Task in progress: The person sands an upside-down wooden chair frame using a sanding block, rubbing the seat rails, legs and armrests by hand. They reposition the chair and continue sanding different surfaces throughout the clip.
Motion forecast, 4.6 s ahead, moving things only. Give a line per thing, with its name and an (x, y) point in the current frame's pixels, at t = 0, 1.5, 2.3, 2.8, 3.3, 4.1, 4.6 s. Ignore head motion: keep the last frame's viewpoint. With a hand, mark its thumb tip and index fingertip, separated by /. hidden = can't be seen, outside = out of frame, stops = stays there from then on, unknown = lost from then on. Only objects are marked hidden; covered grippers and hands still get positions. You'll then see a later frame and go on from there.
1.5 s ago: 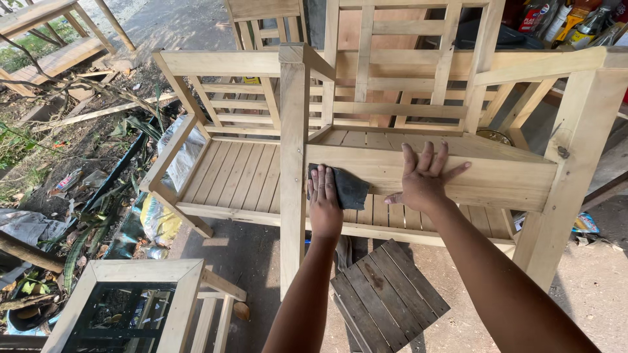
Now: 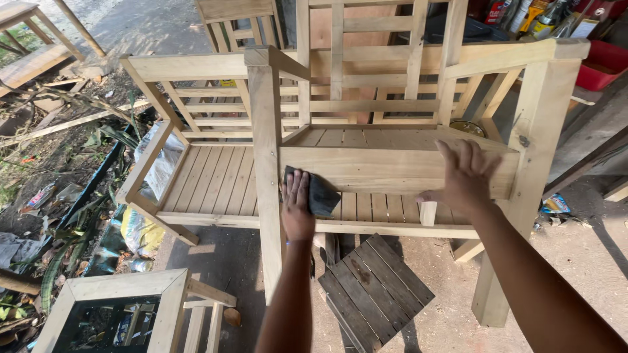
dark sandpaper-wrapped sanding block: (314, 192) (301, 190) (330, 223) (334, 185) (285, 173) (283, 167) (277, 164)
left hand: (312, 196)/(317, 169) (320, 196)/(299, 175) (335, 216)/(336, 211) (342, 177)/(339, 170) (316, 164)/(312, 159) (311, 161)/(309, 157) (287, 154)/(286, 152)
right hand: (409, 201)/(429, 139) (425, 203)/(440, 148) (423, 199)/(440, 142) (422, 199)/(440, 143) (420, 198)/(438, 144) stops

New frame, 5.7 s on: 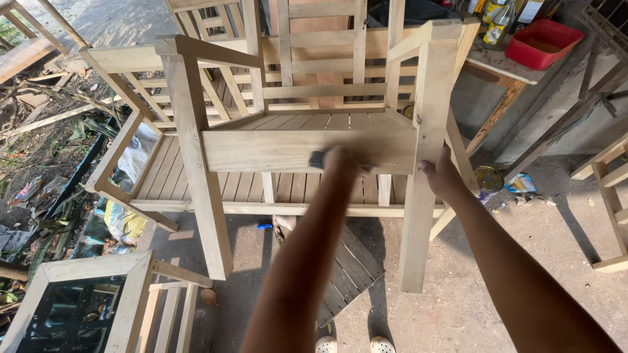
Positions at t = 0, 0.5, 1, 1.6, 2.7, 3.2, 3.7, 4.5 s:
dark sandpaper-wrapped sanding block: (330, 161) (357, 159) (359, 158) (327, 168) (369, 165) (284, 163) (369, 180) (238, 183)
left hand: (354, 139)/(355, 141) (387, 139)/(386, 143) (388, 137)/(388, 142) (352, 128)/(356, 132) (380, 153)/(381, 151) (313, 150)/(313, 146) (365, 168)/(372, 165) (251, 168)/(251, 158)
right hand: (415, 157)/(432, 139) (411, 164)/(435, 145) (408, 162)/(429, 142) (408, 162)/(431, 140) (422, 165)/(446, 150) (421, 165)/(445, 148) (423, 167)/(449, 147) (427, 168)/(451, 147)

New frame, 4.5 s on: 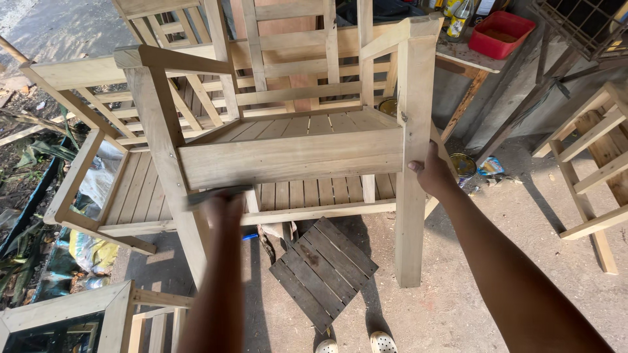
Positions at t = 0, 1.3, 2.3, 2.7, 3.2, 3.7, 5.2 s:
dark sandpaper-wrapped sanding block: (219, 195) (198, 181) (236, 164) (217, 170) (264, 164) (304, 168) (240, 167)
left hand: (231, 178)/(230, 168) (205, 175)/(190, 161) (268, 161)/(240, 144) (248, 166)/(224, 151) (256, 168)/(237, 148) (280, 166)/(274, 144) (250, 170)/(243, 148)
right hand: (407, 161)/(427, 138) (350, 184)/(369, 127) (357, 182)/(367, 130) (358, 185)/(365, 131) (358, 181)/(365, 133) (358, 184)/(364, 134) (321, 190)/(336, 129)

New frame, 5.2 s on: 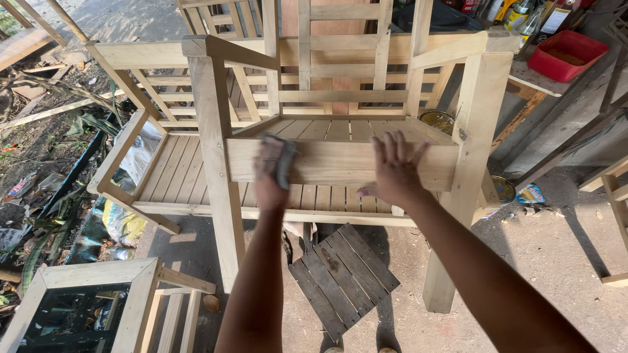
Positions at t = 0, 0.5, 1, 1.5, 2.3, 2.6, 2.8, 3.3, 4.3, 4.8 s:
dark sandpaper-wrapped sanding block: (281, 162) (243, 156) (258, 157) (248, 148) (343, 170) (267, 153) (336, 163) (329, 170) (280, 187) (266, 185)
left hand: (289, 166)/(285, 144) (266, 158)/(257, 141) (269, 154)/(270, 138) (254, 150)/(258, 129) (323, 175)/(319, 145) (286, 159)/(261, 144) (324, 163)/(318, 140) (317, 173)/(319, 151) (293, 195)/(289, 169) (285, 198)/(281, 172)
right hand: (357, 195)/(381, 136) (353, 194)/(371, 139) (355, 194)/(371, 139) (362, 194)/(362, 145) (371, 198)/(360, 152) (372, 200)/(361, 154) (372, 201)/(362, 154) (372, 203)/(361, 159) stops

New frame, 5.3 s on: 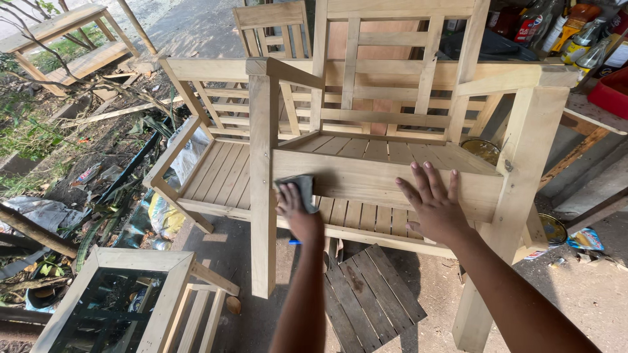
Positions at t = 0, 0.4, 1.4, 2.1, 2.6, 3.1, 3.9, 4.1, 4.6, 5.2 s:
dark sandpaper-wrapped sanding block: (298, 191) (297, 188) (342, 201) (292, 170) (296, 178) (304, 190) (295, 182) (303, 183) (405, 196) (401, 195)
left hand: (310, 199)/(313, 178) (312, 197)/(302, 176) (322, 203)/(320, 181) (318, 176)/(302, 165) (316, 182)/(304, 168) (314, 204)/(306, 181) (304, 186)/(295, 169) (304, 183)/(291, 164) (392, 197)/(406, 176) (396, 199)/(410, 178)
right hand: (406, 226)/(400, 179) (407, 226)/(399, 179) (407, 228)/(400, 179) (405, 227)/(399, 179) (405, 229)/(399, 181) (404, 231)/(399, 182) (405, 230)/(399, 180) (404, 229)/(400, 179) (483, 190)/(556, 165) (500, 205)/(548, 180)

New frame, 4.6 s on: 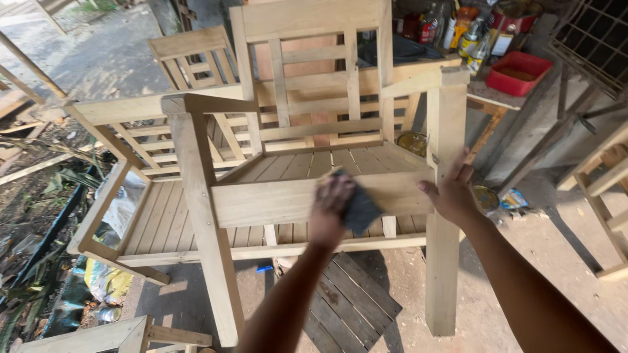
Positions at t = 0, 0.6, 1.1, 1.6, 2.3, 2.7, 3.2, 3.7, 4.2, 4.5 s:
dark sandpaper-wrapped sanding block: (354, 203) (351, 202) (341, 208) (347, 210) (350, 200) (381, 230) (390, 223) (412, 247) (387, 225) (379, 224)
left hand: (343, 205)/(351, 184) (347, 207)/(355, 185) (332, 211)/(348, 191) (345, 210)/(367, 194) (347, 212)/(342, 208) (379, 221)/(367, 226) (372, 221)/(369, 215) (393, 231)/(391, 226) (386, 219)/(382, 213) (366, 223)/(366, 217)
right hand: (420, 182)/(472, 149) (437, 193)/(468, 162) (437, 190)/(465, 162) (434, 190)/(463, 161) (408, 212)/(434, 166) (398, 216)/(410, 188) (412, 211)/(421, 203) (408, 243)/(411, 233) (394, 219)/(404, 205) (390, 224)/(409, 206)

